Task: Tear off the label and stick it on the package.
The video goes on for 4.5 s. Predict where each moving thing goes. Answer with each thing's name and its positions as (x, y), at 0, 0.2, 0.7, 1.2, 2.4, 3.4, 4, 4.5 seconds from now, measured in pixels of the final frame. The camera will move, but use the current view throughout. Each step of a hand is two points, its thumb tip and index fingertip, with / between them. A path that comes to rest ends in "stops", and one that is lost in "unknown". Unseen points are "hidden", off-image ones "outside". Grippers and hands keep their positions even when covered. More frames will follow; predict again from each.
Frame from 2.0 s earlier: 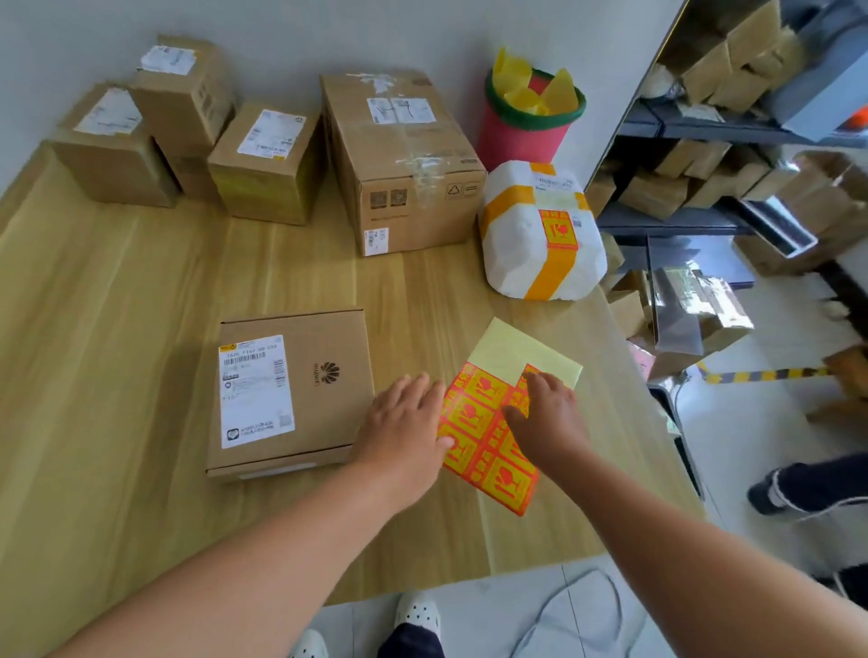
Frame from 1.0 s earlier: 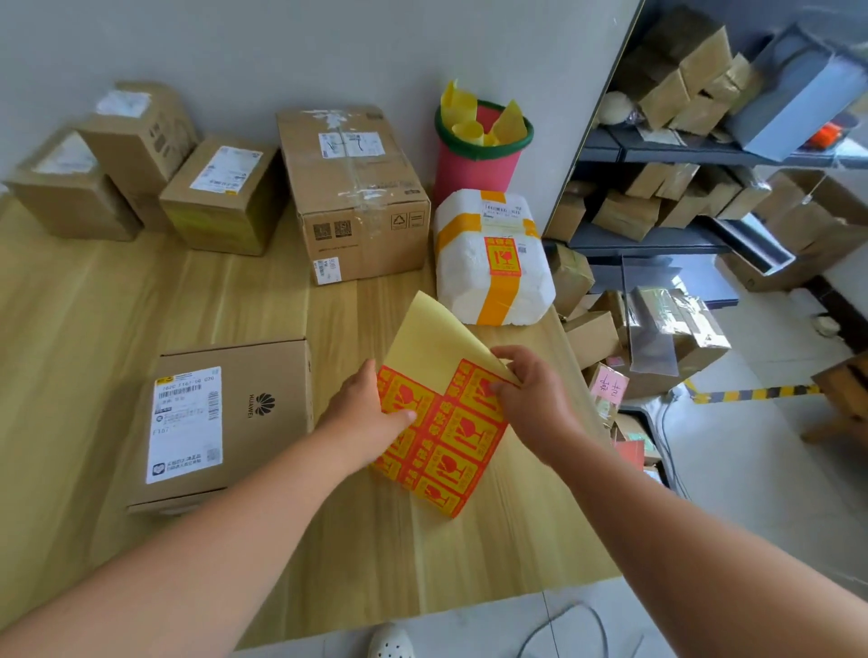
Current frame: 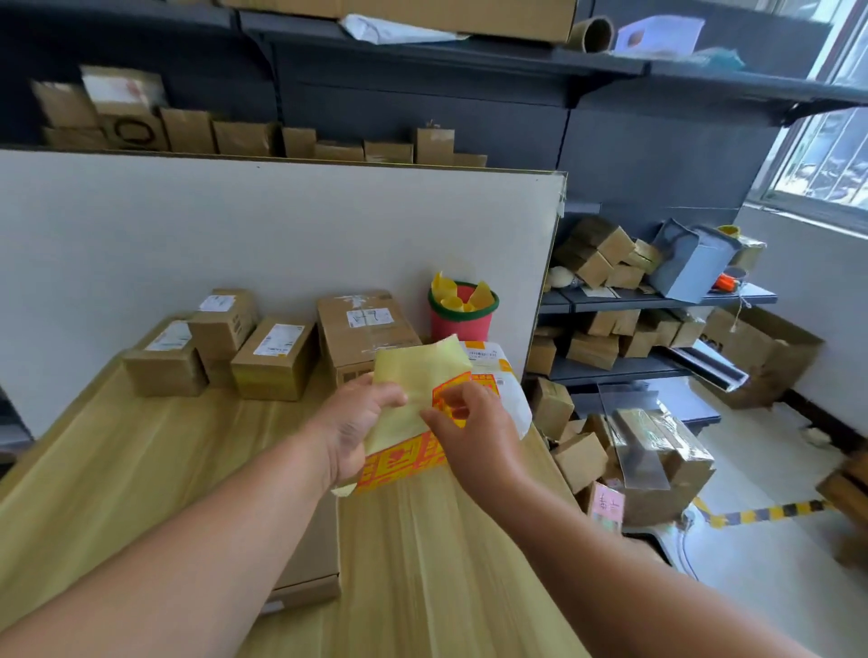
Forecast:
yellow sheet of fragile stickers: (411, 414) (409, 438) (415, 473) (425, 470) (404, 491) (384, 498) stops
red and yellow fragile sticker: (461, 395) (451, 401) (464, 414) (476, 426) (490, 452) (289, 455) (225, 505) (204, 537)
red and yellow fragile sticker: (389, 461) (404, 476) (415, 496) (410, 491) (383, 524) hidden hidden (359, 488)
left hand: (408, 405)/(417, 388) (411, 416)/(424, 392) (414, 430)/(429, 409) (392, 436)/(396, 416) (365, 474)/(364, 470) (290, 472)/(282, 466) (200, 485)/(204, 487) (203, 498)/(204, 501)
right hand: (425, 404)/(439, 395) (422, 401)/(434, 401) (450, 408)/(440, 416) (498, 425)/(486, 430) (516, 450)/(506, 453) (294, 462)/(277, 472) (263, 467)/(256, 471) (231, 512)/(226, 520)

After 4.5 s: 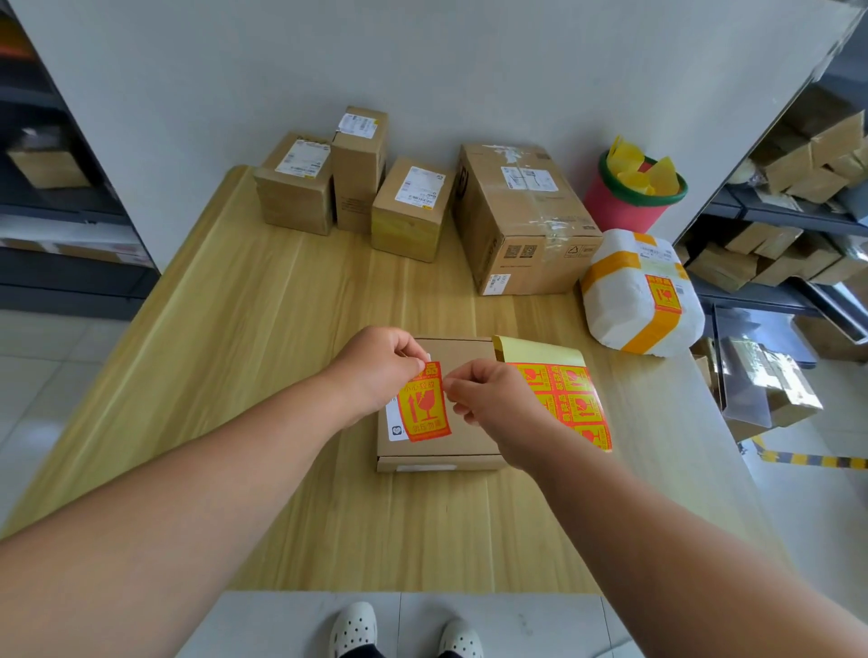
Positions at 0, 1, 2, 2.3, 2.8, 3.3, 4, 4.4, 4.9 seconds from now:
flat Huawei cardboard box: (441, 407) (441, 407) (441, 407) (441, 407) (441, 407) (441, 407) (444, 397) (438, 388) (585, 360)
red and yellow fragile sticker: (423, 402) (472, 394) (462, 392) (465, 390) (468, 392) (465, 389) (463, 390) (463, 390) (612, 364)
left hand: (418, 362)/(428, 367) (429, 411)/(430, 382) (431, 413)/(431, 395) (445, 394)/(446, 381) (462, 396)/(462, 359) (460, 420)/(466, 385) (442, 445)/(386, 369) (434, 459)/(384, 367) (581, 428)/(534, 331)
right hand: (445, 382)/(445, 390) (494, 387)/(487, 392) (482, 380)/(480, 377) (477, 388)/(474, 370) (469, 398)/(469, 366) (475, 431)/(465, 413) (475, 453)/(512, 393) (465, 455)/(506, 385) (616, 443)/(645, 381)

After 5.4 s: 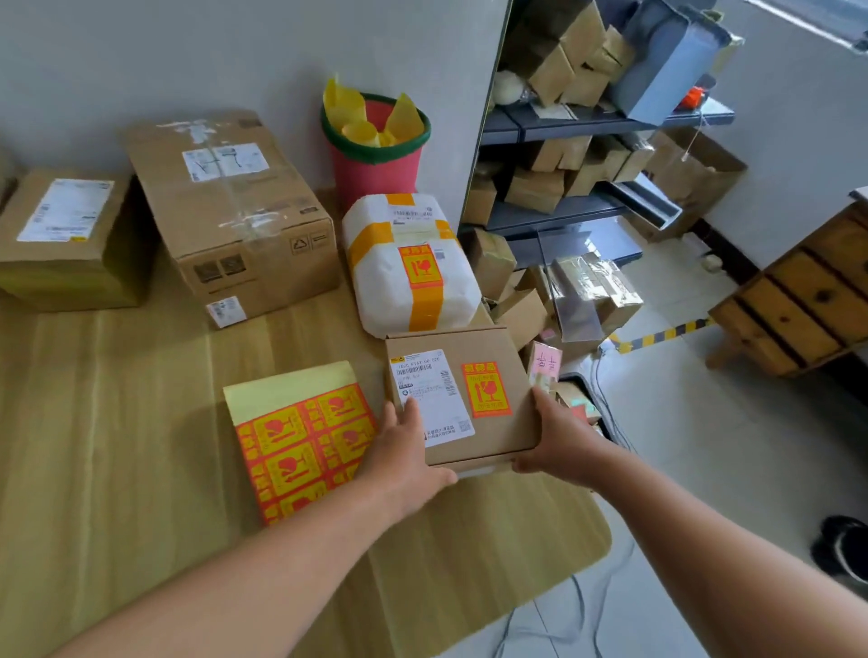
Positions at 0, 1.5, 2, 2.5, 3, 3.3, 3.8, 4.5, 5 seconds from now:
large taped SF cardboard box: (233, 210) (234, 203) (197, 162) (100, 351) outside outside outside outside outside
left hand: (458, 466)/(406, 387) (184, 231)/(176, 249) (117, 240)/(102, 228) outside outside outside outside outside (212, 434)/(196, 403)
right hand: (511, 467)/(519, 394) (285, 211)/(298, 219) (261, 222)/(284, 211) (145, 473)/(192, 437) outside outside outside outside (284, 431)/(304, 374)

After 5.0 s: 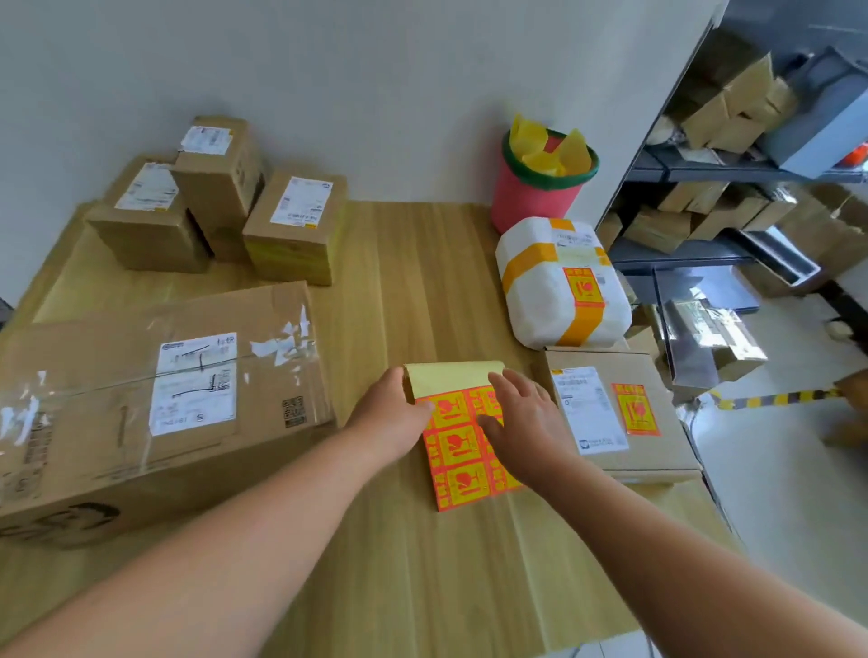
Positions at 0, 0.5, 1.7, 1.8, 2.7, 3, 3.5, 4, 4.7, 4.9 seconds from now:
yellow sheet of fragile stickers: (464, 431) (457, 430) (424, 413) (431, 415) (452, 451) (457, 476) stops
red and yellow fragile sticker: (445, 410) (436, 400) (420, 333) (431, 331) (505, 332) (441, 331) (292, 348) (263, 353) (302, 347) (298, 350)
left hand: (430, 400)/(408, 372) (442, 432)/(446, 417) (413, 338)/(430, 328) (425, 338)/(442, 326) (430, 378)/(411, 358) (450, 325)/(446, 327) (254, 332)/(255, 333) (203, 329)/(208, 339) (247, 376)/(233, 331) (251, 386)/(239, 337)
right hand: (477, 409)/(491, 365) (480, 401)/(483, 357) (435, 314)/(426, 326) (448, 311)/(440, 322) (543, 315)/(531, 322) (457, 321)/(450, 331) (308, 318)/(296, 329) (284, 338)/(276, 350) (311, 334)/(305, 345) (308, 334)/(305, 346)

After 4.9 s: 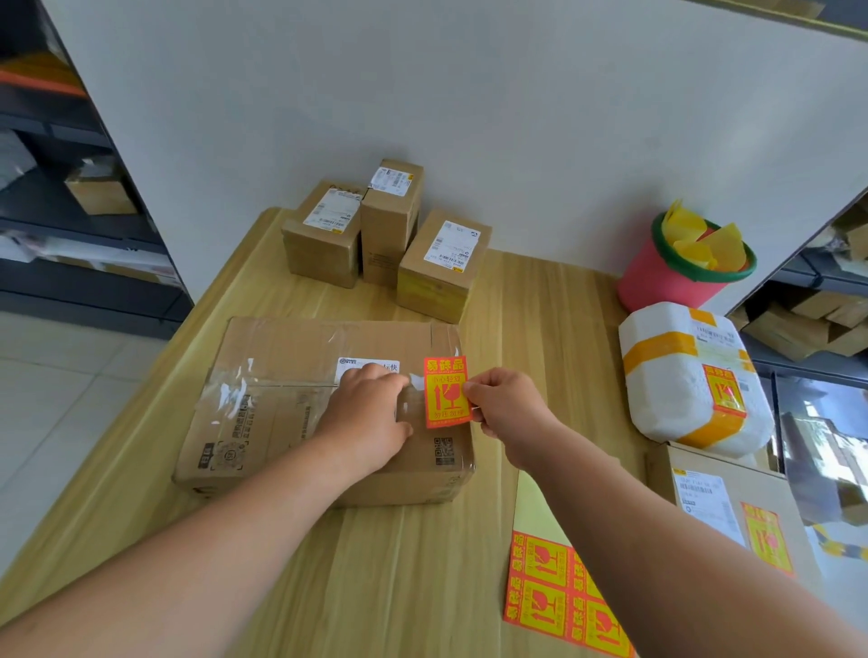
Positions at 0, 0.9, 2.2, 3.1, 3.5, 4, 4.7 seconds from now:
large taped SF cardboard box: (325, 407) (325, 407) (325, 407) (343, 411) (351, 415) (524, 382) (563, 330)
red and yellow fragile sticker: (446, 391) (442, 399) (443, 398) (440, 399) (449, 399) (641, 357) (649, 326)
left hand: (413, 418)/(408, 370) (415, 418)/(407, 368) (436, 459)/(448, 408) (313, 473)/(223, 372) (303, 473)/(219, 373) (480, 412)/(416, 324) (509, 345)/(485, 279)
right hand: (470, 383)/(464, 393) (452, 388)/(473, 380) (460, 450)/(444, 416) (412, 479)/(462, 384) (418, 481)/(454, 417) (614, 433)/(642, 390) (617, 375)/(652, 342)

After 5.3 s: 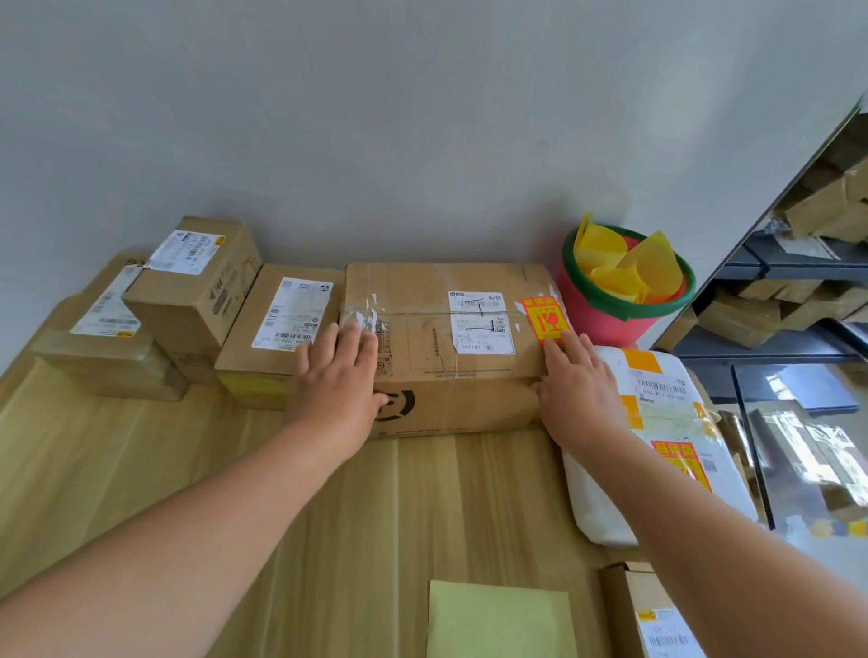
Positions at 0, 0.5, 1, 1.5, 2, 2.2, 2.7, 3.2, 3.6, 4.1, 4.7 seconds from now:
yellow sheet of fragile stickers: (499, 627) (499, 627) (499, 627) (499, 627) (499, 627) (499, 627) (499, 627) (499, 627) (499, 627) (499, 627) (475, 609)
large taped SF cardboard box: (454, 343) (451, 310) (458, 314) stops
small cardboard box with yellow tape: (281, 332) (281, 332) (281, 332) (281, 334) (276, 408) (263, 470) (258, 578) (266, 636) (267, 636) (253, 639) (253, 639)
red and yellow fragile sticker: (545, 319) (536, 287) stops
left hand: (391, 384)/(368, 318) (389, 344)/(369, 284) (318, 359)/(287, 306) (239, 386)/(206, 354) (225, 471)/(208, 456) (231, 569)/(210, 542) (171, 589)/(132, 510) outside/(93, 615) outside outside outside
right hand: (535, 376)/(551, 329) (527, 338)/(533, 296) (412, 366)/(412, 309) (284, 405)/(334, 368) (300, 493)/(314, 459) (311, 536)/(336, 510) outside (337, 627)/(378, 620) (302, 650)/(361, 594) outside/(558, 644) outside

